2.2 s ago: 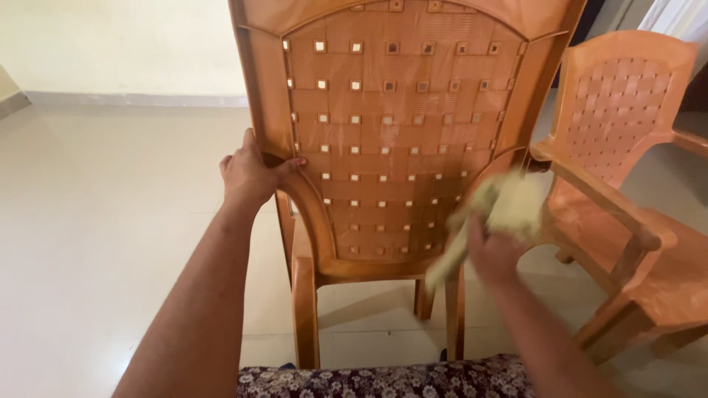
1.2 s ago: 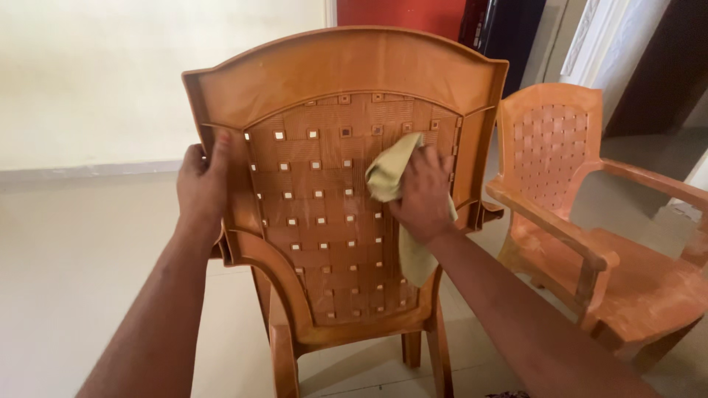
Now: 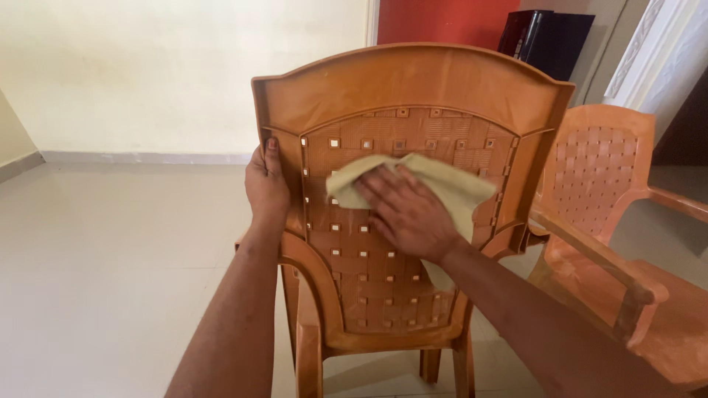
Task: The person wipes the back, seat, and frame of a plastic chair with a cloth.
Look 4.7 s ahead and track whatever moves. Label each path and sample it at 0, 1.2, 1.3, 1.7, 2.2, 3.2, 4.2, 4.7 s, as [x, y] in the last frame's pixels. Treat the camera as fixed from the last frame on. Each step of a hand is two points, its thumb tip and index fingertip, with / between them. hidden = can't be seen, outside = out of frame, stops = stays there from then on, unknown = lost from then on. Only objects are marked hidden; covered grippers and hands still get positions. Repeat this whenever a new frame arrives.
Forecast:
pale yellow-green cloth: [420, 197] [372, 178] [365, 179] [372, 197] [382, 222] [353, 185] [435, 181] [449, 184]
left hand: [272, 139]/[282, 144] [274, 152]/[287, 146] [273, 152]/[285, 143] [271, 145]/[288, 148] [270, 151]/[282, 158] [339, 159]/[348, 133] [455, 203]/[476, 155] [474, 203]/[495, 159]
right hand: [376, 206]/[370, 163] [328, 173]/[298, 143] [321, 173]/[300, 135] [342, 197]/[314, 166] [366, 211]/[345, 179] [456, 54]/[461, 38] [519, 76]/[524, 63] [522, 168]/[542, 135]

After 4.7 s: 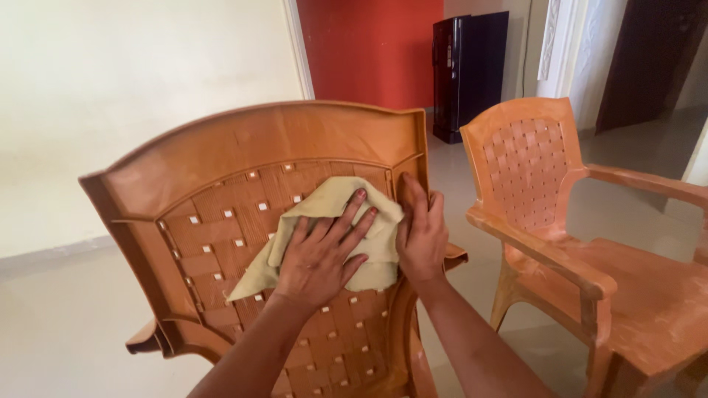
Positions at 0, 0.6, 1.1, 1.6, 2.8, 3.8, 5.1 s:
pale yellow-green cloth: [332, 238] [341, 239] [348, 281] [355, 279] [346, 249] [357, 322] [348, 284]
left hand: [364, 251]/[370, 204] [374, 247]/[375, 198] [383, 298]/[384, 251] [390, 297]/[391, 250] [374, 274]/[374, 223] [366, 344]/[379, 296] [358, 293]/[344, 252]
right hand: [407, 205]/[413, 170] [413, 217]/[417, 183] [418, 210]/[422, 186] [422, 202]/[425, 190] [417, 217]/[420, 196] stops

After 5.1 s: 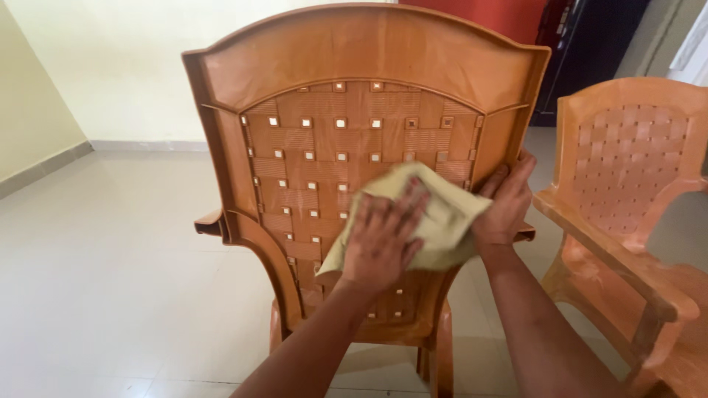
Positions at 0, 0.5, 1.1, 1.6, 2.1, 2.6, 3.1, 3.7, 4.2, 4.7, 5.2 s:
pale yellow-green cloth: [412, 219] [451, 181] [367, 163] [409, 164] [454, 168] [443, 179] [388, 174] [362, 190] [327, 171] [308, 173] [307, 168]
left hand: [420, 231]/[416, 186] [458, 192]/[472, 135] [378, 169]/[355, 107] [436, 174]/[418, 117] [464, 175]/[464, 116] [459, 189]/[470, 136] [414, 171]/[395, 116] [381, 189]/[350, 139] [347, 168]/[307, 124] [333, 158]/[263, 123] [310, 149]/[253, 103]
right hand: [505, 167]/[514, 148] [497, 162]/[513, 146] [506, 170]/[515, 150] [505, 170]/[515, 151] [476, 176]/[506, 155] [495, 168]/[507, 154] [507, 169]/[520, 144] stops

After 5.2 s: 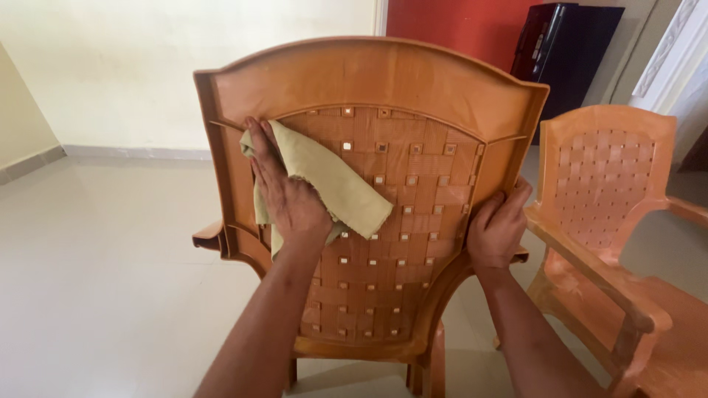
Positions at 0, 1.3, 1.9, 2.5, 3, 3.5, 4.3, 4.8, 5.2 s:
pale yellow-green cloth: [312, 186] [356, 204] [321, 270] [325, 247] [342, 221] [369, 241] [409, 250] [379, 319] [353, 330]
left hand: [315, 167]/[260, 120] [394, 195]/[361, 141] [332, 263]/[281, 216] [336, 228]/[286, 193] [353, 222]/[328, 162] [381, 247]/[392, 189] [438, 254]/[465, 205] [396, 324]/[435, 293] [361, 345]/[392, 324]
right hand: [501, 192]/[510, 175] [502, 193]/[513, 174] [502, 195]/[515, 174] [503, 198]/[513, 179] [502, 199]/[516, 179] [501, 197]/[513, 176] [503, 196]/[516, 174] [502, 201]/[514, 176] [487, 229]/[507, 207]

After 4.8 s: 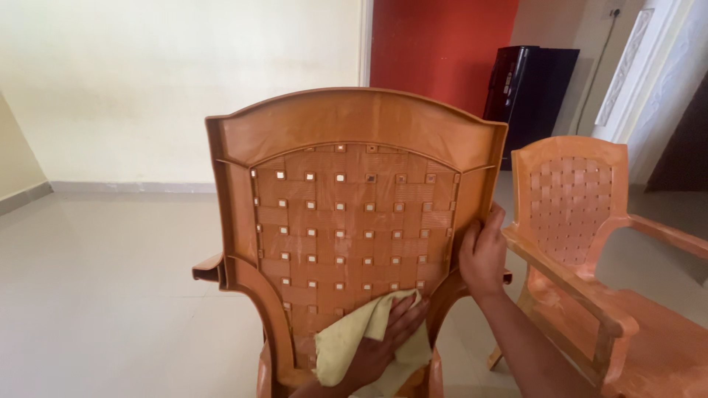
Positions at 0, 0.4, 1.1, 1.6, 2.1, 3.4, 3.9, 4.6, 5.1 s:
pale yellow-green cloth: [371, 337] [346, 351] [336, 315] [322, 298] [321, 327] [305, 298] [302, 312] [301, 316] [310, 318]
left hand: [387, 342]/[422, 310] [354, 366]/[383, 343] [287, 309]/[289, 283] [264, 283]/[252, 291] [247, 279]/[261, 273] [249, 281]/[261, 276] [263, 287]/[263, 279] [260, 289]/[265, 281] [250, 285]/[266, 280]
right hand: [477, 222]/[485, 200] [465, 248]/[482, 228] [325, 355]/[335, 304] [305, 300]/[286, 271] [306, 326]/[276, 297] [285, 306]/[271, 266] [290, 323]/[280, 282] [287, 326]/[280, 279] [312, 321]/[298, 288]

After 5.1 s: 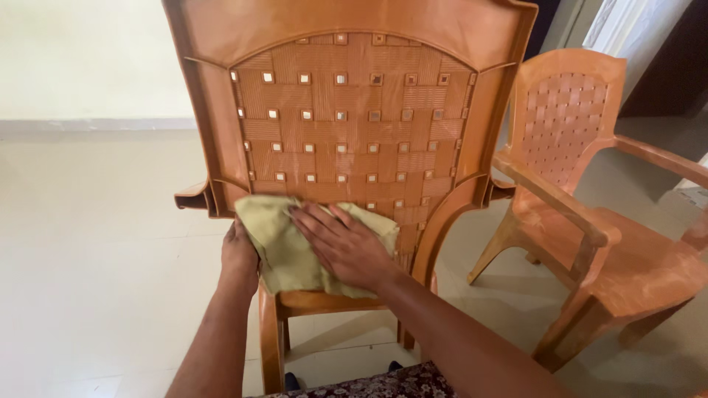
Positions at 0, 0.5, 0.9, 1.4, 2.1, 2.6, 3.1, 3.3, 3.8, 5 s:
pale yellow-green cloth: [310, 245] [332, 278] [329, 301] [333, 282] [343, 257] [336, 270] [338, 273] [349, 261] [375, 272] [394, 262]
right hand: [311, 248]/[295, 215] [331, 289]/[315, 251] [332, 301]/[303, 274] [344, 272]/[325, 240] [345, 229]/[334, 215] [337, 273]/[324, 242] [340, 266]/[314, 247] [350, 262]/[329, 228] [366, 269]/[349, 252] [399, 247]/[390, 227]

